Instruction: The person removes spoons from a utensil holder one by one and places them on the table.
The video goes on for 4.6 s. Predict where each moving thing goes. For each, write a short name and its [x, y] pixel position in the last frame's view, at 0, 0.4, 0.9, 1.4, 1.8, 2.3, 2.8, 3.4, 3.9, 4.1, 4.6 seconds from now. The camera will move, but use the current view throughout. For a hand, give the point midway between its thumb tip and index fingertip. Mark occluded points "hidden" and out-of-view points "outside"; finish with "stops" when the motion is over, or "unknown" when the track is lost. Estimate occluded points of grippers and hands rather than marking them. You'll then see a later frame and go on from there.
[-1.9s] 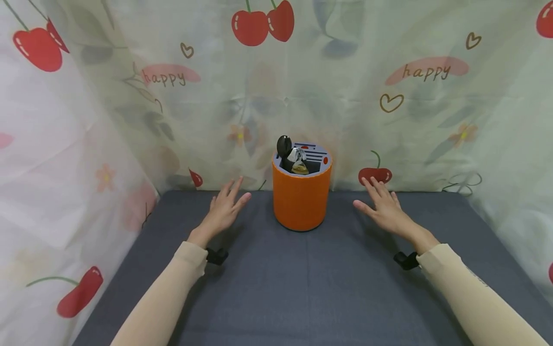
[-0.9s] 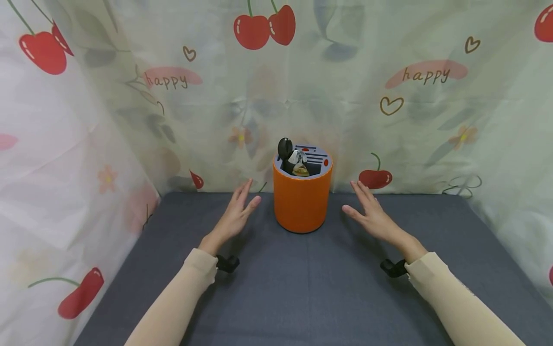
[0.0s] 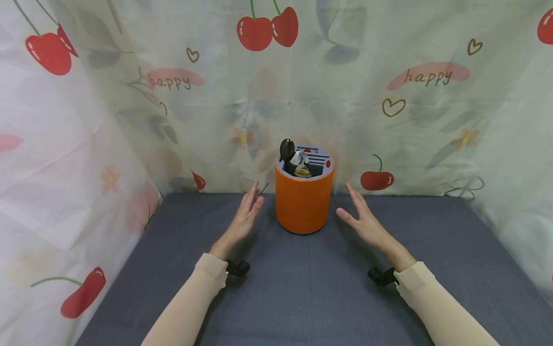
orange utensil holder: [303, 193] [303, 193] [303, 193] [303, 193] [303, 193] [304, 193] [304, 192] [300, 192] [280, 192] [275, 193] [265, 199]
left hand: [261, 189] [263, 190] [267, 190] [270, 188] [275, 190] [280, 193] [281, 193] [276, 192] [257, 194] [253, 194] [242, 199]
right hand: [340, 196] [337, 196] [333, 197] [327, 198] [325, 199] [323, 197] [322, 197] [318, 195] [301, 197] [297, 198] [288, 202]

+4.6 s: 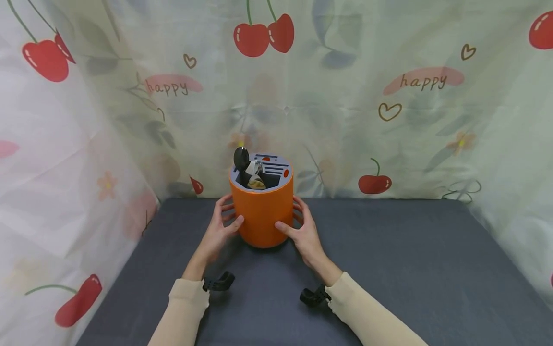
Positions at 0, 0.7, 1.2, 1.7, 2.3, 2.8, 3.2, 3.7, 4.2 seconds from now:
orange utensil holder: [263, 203] [249, 212] [247, 219] stops
left hand: [240, 203] [226, 212] [223, 217] [224, 221] [217, 210] [218, 203] [221, 205] [226, 206] [229, 206]
right hand: [285, 206] [272, 215] unknown

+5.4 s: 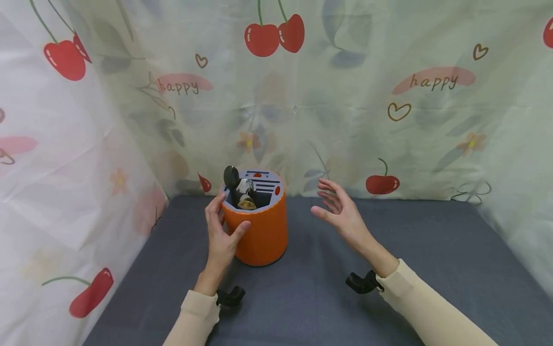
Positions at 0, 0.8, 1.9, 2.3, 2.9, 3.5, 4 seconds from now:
right hand: [315, 193] [295, 184] [274, 180] [265, 182] [253, 185] [249, 188] [253, 180]

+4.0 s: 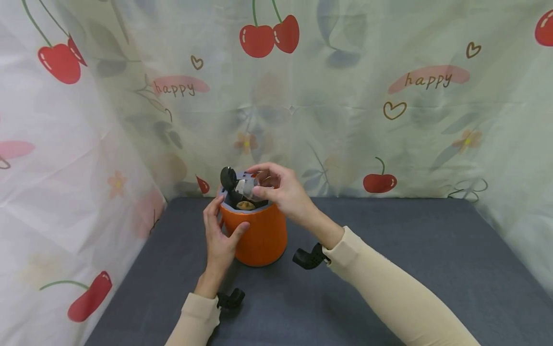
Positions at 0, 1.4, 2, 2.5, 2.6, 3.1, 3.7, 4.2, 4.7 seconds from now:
silver spoon with white handle: [248, 189] [304, 166] [323, 192] [328, 218] [329, 221] [329, 241] [330, 258] [329, 262] [328, 266]
right hand: [250, 180] [310, 139] [323, 166] [327, 184] [328, 188] [328, 204] [326, 218] [326, 222] [323, 230]

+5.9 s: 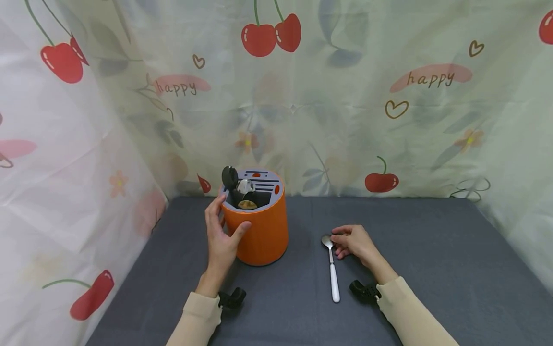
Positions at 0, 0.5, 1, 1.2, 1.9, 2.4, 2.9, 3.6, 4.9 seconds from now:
right hand: [329, 232] [331, 229] [330, 217] [328, 215] [321, 205] [318, 195] [309, 189] [293, 182] [259, 188]

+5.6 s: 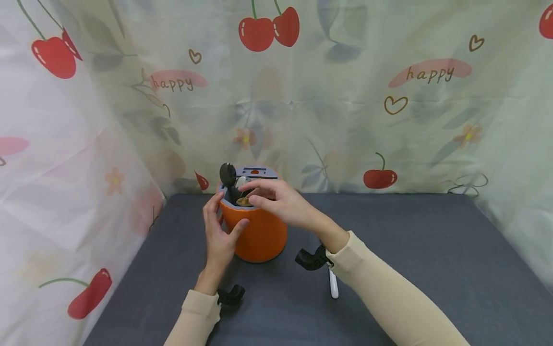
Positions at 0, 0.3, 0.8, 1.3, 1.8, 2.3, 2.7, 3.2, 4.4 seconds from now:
gold spoon with dark handle: [245, 202] [244, 200] [243, 199] [249, 188] [257, 179] [281, 174] [308, 179] [326, 198] [349, 238]
right hand: [247, 194] [247, 194] [244, 192] [252, 173] [264, 165] [296, 143] [315, 143] [327, 162] [347, 197]

